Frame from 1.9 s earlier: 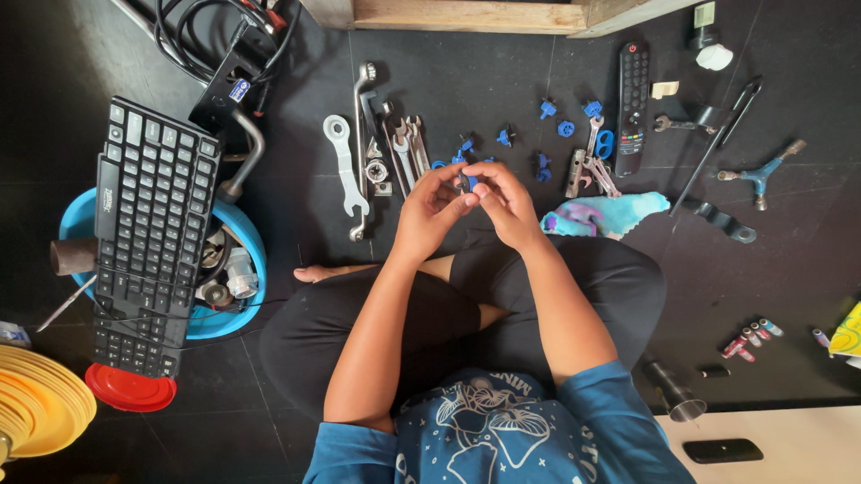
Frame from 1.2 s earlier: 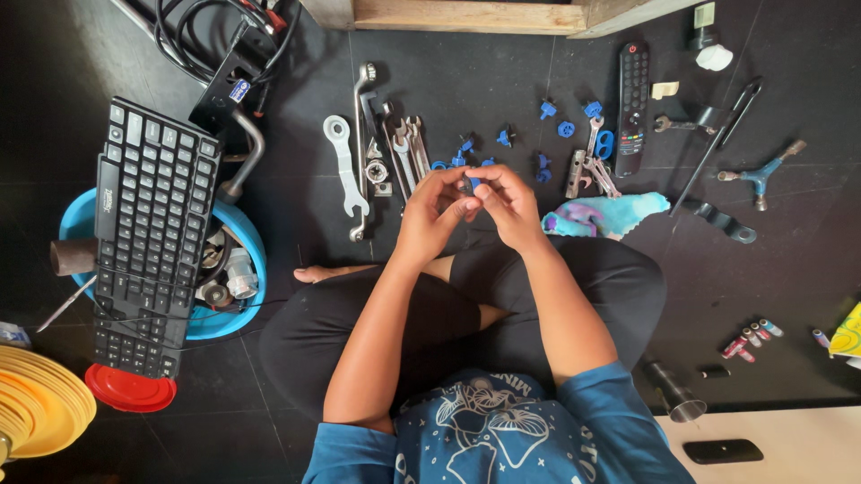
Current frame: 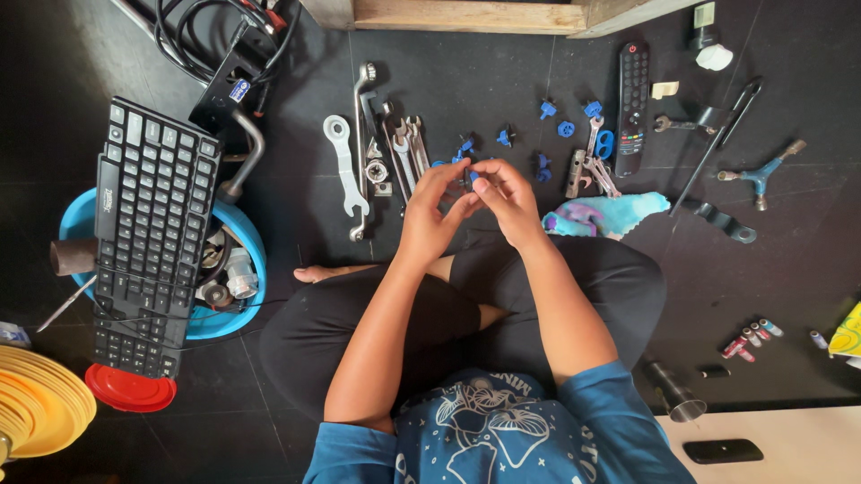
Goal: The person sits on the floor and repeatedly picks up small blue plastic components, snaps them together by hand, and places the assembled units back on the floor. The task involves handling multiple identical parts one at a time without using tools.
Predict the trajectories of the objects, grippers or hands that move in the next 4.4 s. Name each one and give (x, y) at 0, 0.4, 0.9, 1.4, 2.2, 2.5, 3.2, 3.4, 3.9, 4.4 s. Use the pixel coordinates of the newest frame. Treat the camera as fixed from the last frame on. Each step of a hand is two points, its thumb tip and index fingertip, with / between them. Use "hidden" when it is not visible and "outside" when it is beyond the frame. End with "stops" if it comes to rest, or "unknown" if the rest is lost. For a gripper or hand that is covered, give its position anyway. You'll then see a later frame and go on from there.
blue plastic fitting with black washer: (472, 177) (465, 176) (457, 175) (456, 175) (456, 174) (456, 174) (454, 176) (455, 179) (464, 190) (497, 213)
left hand: (471, 201)/(467, 160) (461, 198)/(468, 158) (462, 187)/(458, 160) (454, 180)/(458, 169) (449, 180)/(456, 168) (451, 180)/(458, 171) (457, 186)/(456, 168) (459, 187)/(455, 173) (468, 196)/(460, 189) (493, 221)/(496, 201)
right hand: (480, 182)/(474, 170) (476, 186)/(476, 167) (473, 186)/(472, 181) (463, 193)/(461, 162) (461, 197)/(460, 163) (461, 196)/(459, 163) (463, 197)/(462, 160) (464, 201)/(462, 164) (476, 202)/(473, 181) (510, 207)/(499, 188)

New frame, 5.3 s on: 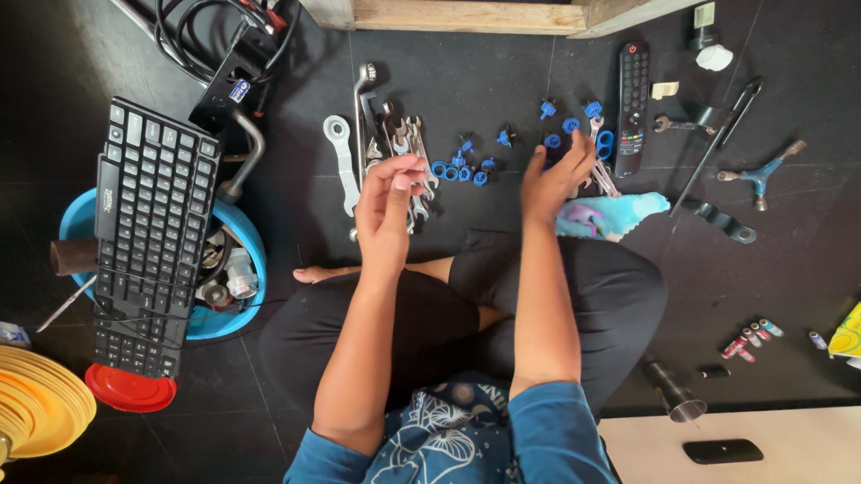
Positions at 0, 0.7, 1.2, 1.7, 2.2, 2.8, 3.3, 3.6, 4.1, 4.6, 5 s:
blue plastic fitting: (548, 109) (551, 105) (532, 101) (514, 97) stops
blue plastic fitting: (570, 125) hidden hidden (530, 86) stops
blue plastic fitting: (592, 109) (587, 100) (558, 77) (528, 53) stops
blue plastic fitting: (552, 141) hidden hidden (541, 97) stops
blue plastic threaded plug: (480, 177) (480, 177) (480, 177) hidden hidden (475, 186) (473, 190) (471, 192) (468, 196) (461, 178) (460, 177)
blue plastic ring nut: (464, 173) (464, 173) (464, 173) hidden hidden (466, 170) (455, 193) (449, 208) (437, 189) stops
left hand: (404, 176)/(412, 158) (430, 176)/(439, 161) (431, 175)/(442, 161) (423, 181)/(432, 166) (431, 180)/(440, 166) (434, 166)/(442, 154) (436, 169)/(484, 188) (432, 169)/(470, 174) (454, 181)/(456, 169) (455, 180)/(467, 172) (457, 181)/(458, 165)
right hand: (542, 139)/(584, 116) (542, 88)/(571, 71) (500, 82)/(516, 60) (446, 193)/(445, 151) (457, 183)/(455, 145) (462, 185)/(465, 156) (442, 241)/(443, 228) (444, 234)/(444, 215) (463, 206)/(469, 191) (463, 191)/(467, 177) (470, 186)/(473, 166)

